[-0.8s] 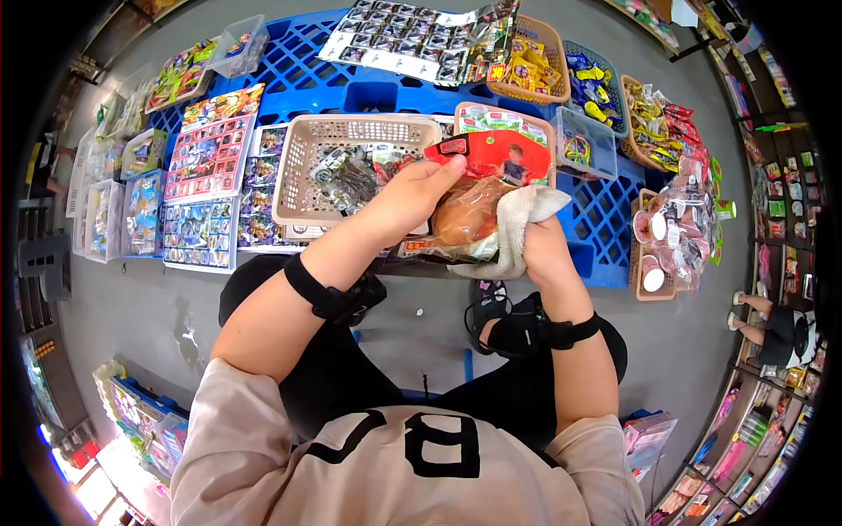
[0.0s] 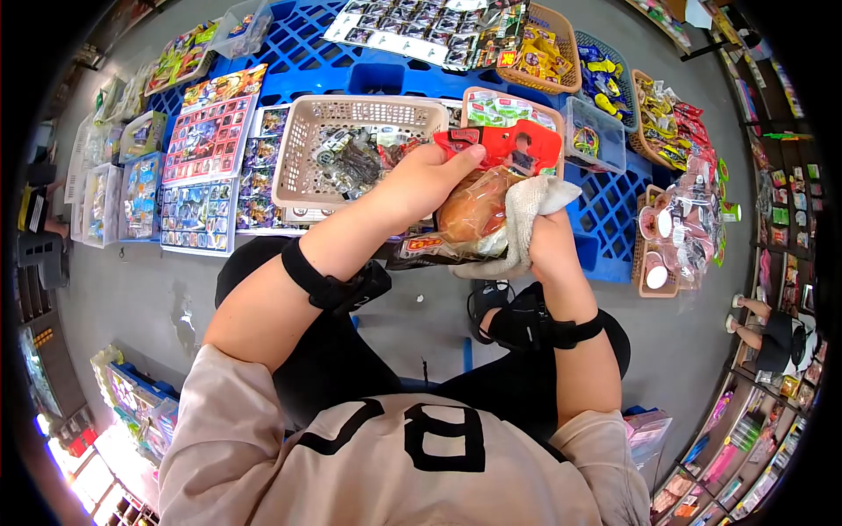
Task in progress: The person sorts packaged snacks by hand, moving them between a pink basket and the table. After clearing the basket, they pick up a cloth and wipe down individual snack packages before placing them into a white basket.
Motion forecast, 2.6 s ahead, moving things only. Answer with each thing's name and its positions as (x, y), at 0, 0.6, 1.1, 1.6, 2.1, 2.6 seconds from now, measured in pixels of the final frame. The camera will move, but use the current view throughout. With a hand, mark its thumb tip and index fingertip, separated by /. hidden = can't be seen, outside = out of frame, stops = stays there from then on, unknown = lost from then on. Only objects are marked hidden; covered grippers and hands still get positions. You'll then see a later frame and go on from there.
bunch of red and dark meat snack packages: (479, 197) (480, 197) (470, 179) (459, 200) (468, 205) (472, 215)
white cleaning cloth: (529, 213) (536, 202) (547, 189) (498, 178) (514, 172) (530, 153)
left hand: (478, 149)/(481, 161) (455, 138)/(464, 157) (471, 130)/(484, 138) (466, 122)/(506, 133) (479, 143)/(512, 159) (476, 144)/(498, 145)
right hand: (511, 192)/(512, 167) (515, 183)/(506, 167) (484, 207)/(505, 162) (455, 206)/(473, 142) (458, 199)/(473, 162) (514, 155)/(541, 137)

